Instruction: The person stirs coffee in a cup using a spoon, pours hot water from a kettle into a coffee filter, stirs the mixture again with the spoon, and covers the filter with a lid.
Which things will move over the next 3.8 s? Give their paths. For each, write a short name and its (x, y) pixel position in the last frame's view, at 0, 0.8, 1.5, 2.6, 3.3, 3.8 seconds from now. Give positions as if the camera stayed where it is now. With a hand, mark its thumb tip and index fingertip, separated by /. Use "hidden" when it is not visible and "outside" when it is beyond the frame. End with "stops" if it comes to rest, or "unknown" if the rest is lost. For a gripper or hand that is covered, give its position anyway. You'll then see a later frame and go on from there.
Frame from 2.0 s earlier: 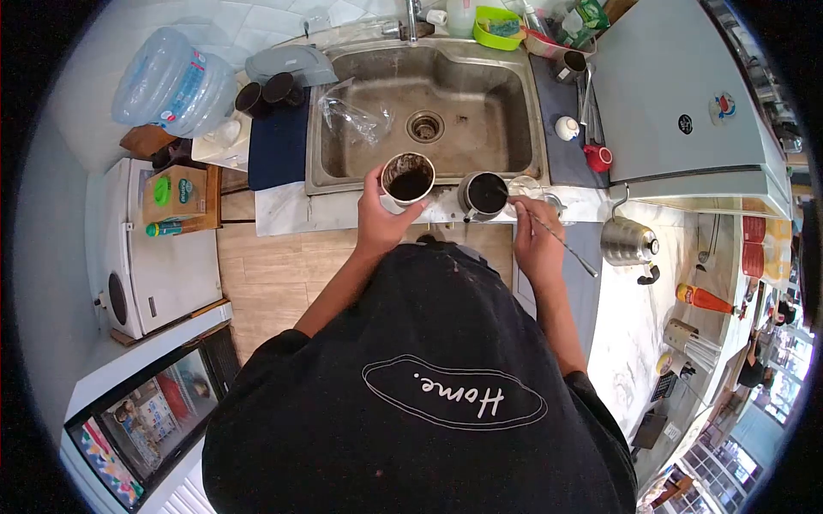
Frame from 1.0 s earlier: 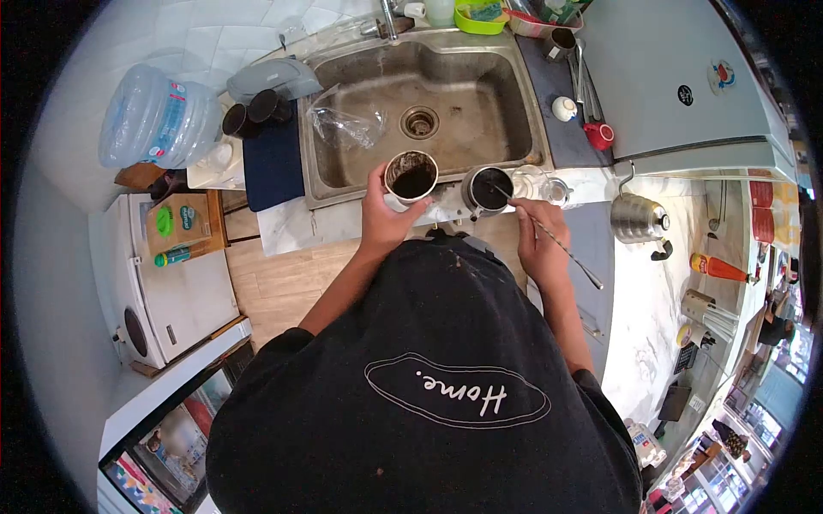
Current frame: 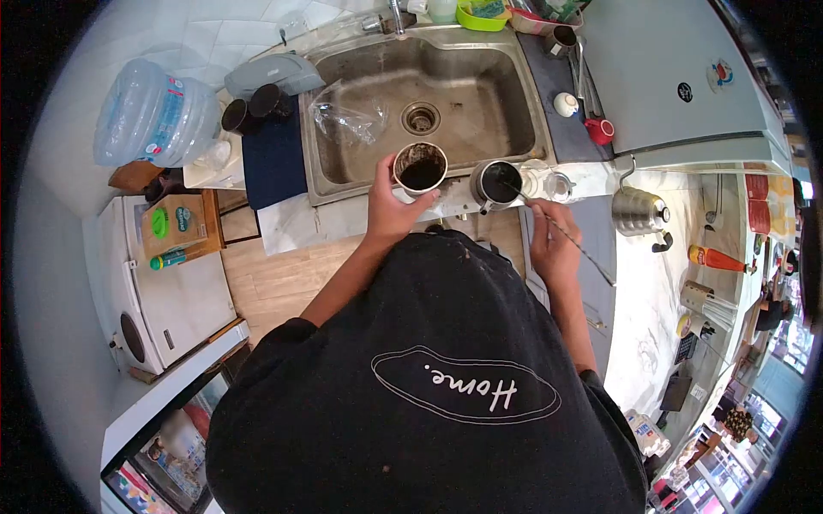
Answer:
white paper cup of coffee grounds: (419, 171) (426, 171) (433, 171) (428, 176) (434, 159) (506, 103)
long metal bar spoon: (561, 229) (567, 224) (566, 230) (566, 227) (601, 221) (671, 157)
right hand: (539, 208)/(532, 203) (540, 200)/(535, 195) (534, 205)/(532, 199) (538, 203)/(535, 197) (583, 207)/(571, 204) (660, 145)/(637, 142)

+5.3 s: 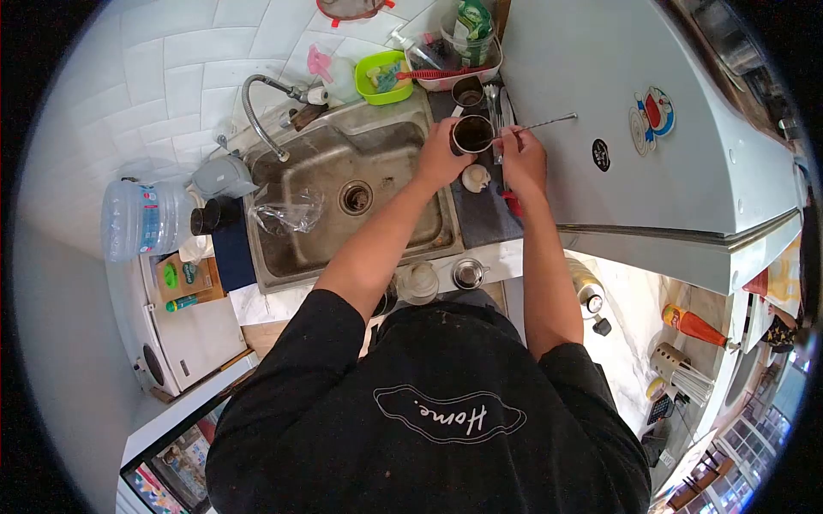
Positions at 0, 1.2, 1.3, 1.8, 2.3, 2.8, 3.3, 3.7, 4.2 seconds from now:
long metal bar spoon: (525, 128) (516, 112) stops
round metal filter lid: (468, 272) (468, 272) (468, 272) (468, 272) (467, 272) (463, 276) (466, 292) (373, 300) (372, 296)
left hand: (474, 157)/(461, 123) (430, 163)/(415, 131) (429, 164)/(415, 132) (375, 200)/(351, 160) (335, 274)/(314, 253) (329, 319)/(313, 300) (337, 339)/(321, 318) (357, 336)/(348, 317) (359, 327)/(357, 316)
right hand: (504, 129)/(502, 131) (492, 118)/(496, 123) (492, 120)/(497, 123) (499, 223)/(506, 213) (462, 295)/(468, 267) (458, 289)/(462, 271) (461, 299)/(461, 284) (387, 320)/(370, 311) (389, 322)/(369, 307)

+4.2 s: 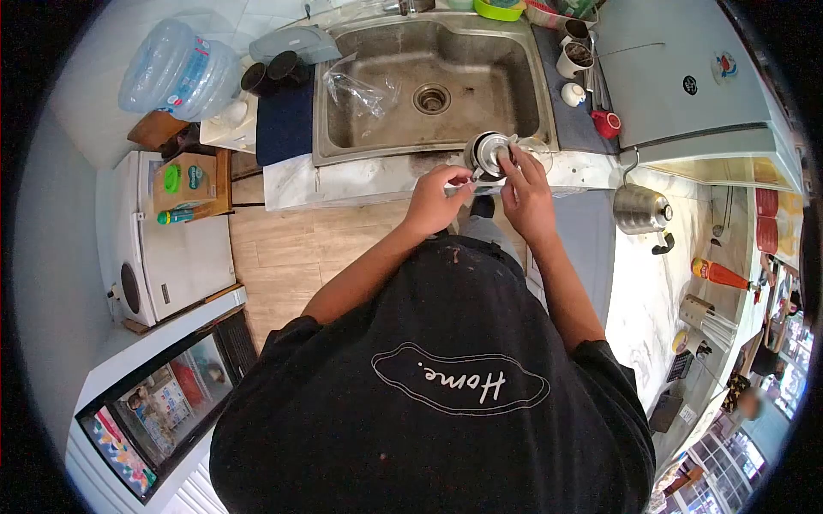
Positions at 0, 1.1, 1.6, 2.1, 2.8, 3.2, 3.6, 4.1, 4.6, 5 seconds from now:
round metal filter lid: (495, 153) (492, 151) (492, 151) (492, 151) (491, 151) (489, 153) (473, 155) (362, 160) (289, 178) (275, 178)
metal coffee filter with glass cup: (487, 155) (487, 155) (487, 155) (487, 155) (490, 159) (489, 160) (473, 160) (365, 166) (297, 181) (284, 181)
left hand: (470, 188)/(468, 176) (447, 198)/(444, 179) (454, 204)/(450, 186) (467, 192)/(461, 171) (475, 178)/(469, 177) (477, 179)/(472, 179) (460, 184)/(456, 186) (340, 192)/(343, 193) (273, 206)/(278, 205) (262, 206)/(267, 201)
right hand: (511, 182)/(502, 155) (537, 190)/(536, 160) (516, 174)/(539, 132) (527, 181)/(550, 149) (480, 183)/(508, 143) (479, 185)/(501, 144) (468, 187)/(486, 139) (367, 191)/(384, 141) (297, 203)/(315, 161) (284, 201)/(299, 161)

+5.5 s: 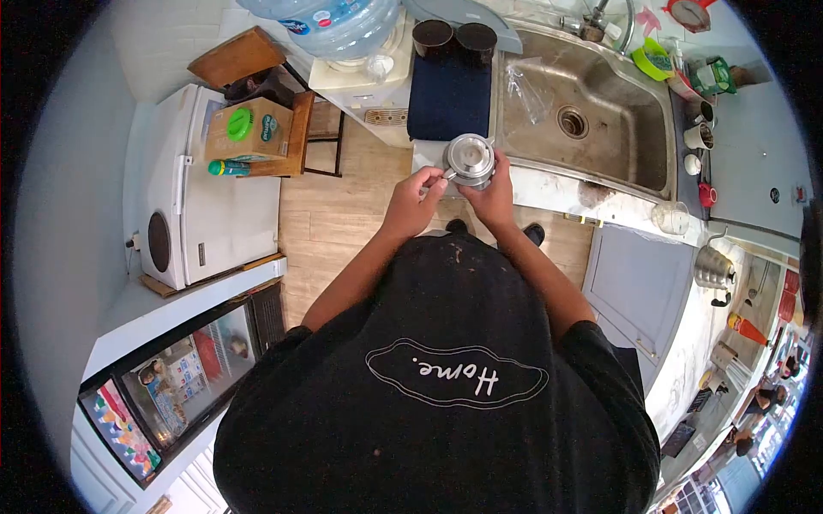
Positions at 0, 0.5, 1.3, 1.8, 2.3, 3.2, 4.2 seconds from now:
round metal filter lid: (471, 155) (470, 155) (469, 153) (468, 158) (502, 151) (523, 186) (523, 186)
left hand: (444, 184)/(442, 176) (443, 183)/(440, 172) (449, 185)/(445, 174) (447, 182)/(442, 171) (446, 182)/(441, 165) (438, 208)/(427, 182) (603, 209)/(592, 180)
right hand: (460, 185)/(492, 148) (463, 185)/(490, 148) (484, 179)/(481, 124) (474, 180)/(459, 131) (491, 170)/(503, 129) (511, 199)/(529, 179) (699, 207)/(708, 198)

